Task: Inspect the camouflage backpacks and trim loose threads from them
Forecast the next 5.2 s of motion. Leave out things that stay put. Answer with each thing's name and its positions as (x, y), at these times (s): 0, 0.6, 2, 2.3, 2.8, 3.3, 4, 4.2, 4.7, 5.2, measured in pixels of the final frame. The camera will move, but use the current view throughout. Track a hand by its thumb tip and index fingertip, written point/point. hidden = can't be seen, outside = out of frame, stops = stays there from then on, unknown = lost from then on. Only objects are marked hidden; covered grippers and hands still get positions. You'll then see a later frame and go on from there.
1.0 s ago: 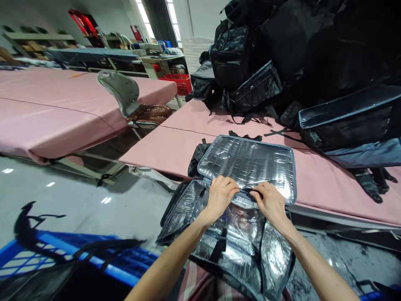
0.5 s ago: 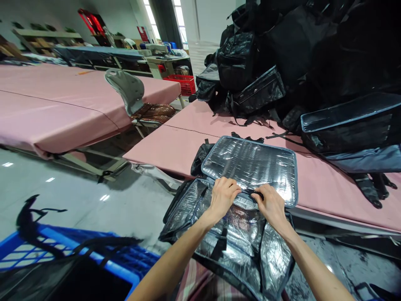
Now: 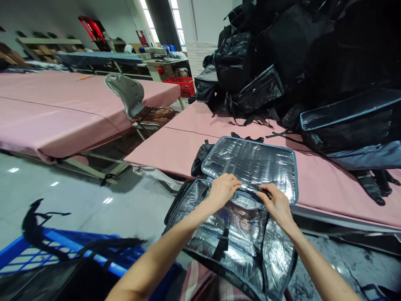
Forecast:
left hand: (240, 186)/(240, 188) (240, 187)/(240, 190) (227, 177)/(230, 181) (225, 183)/(227, 180) (232, 175)/(231, 178) (239, 181)/(239, 180) (237, 177)/(236, 180) stops
right hand: (259, 191)/(259, 188) (263, 192)/(261, 191) (249, 187)/(249, 188) (250, 191)/(244, 185) (246, 181)/(247, 186) (245, 183)/(246, 186) (253, 182)/(251, 179) (254, 182)/(250, 181) (249, 182)/(249, 180) (261, 186)/(261, 184)

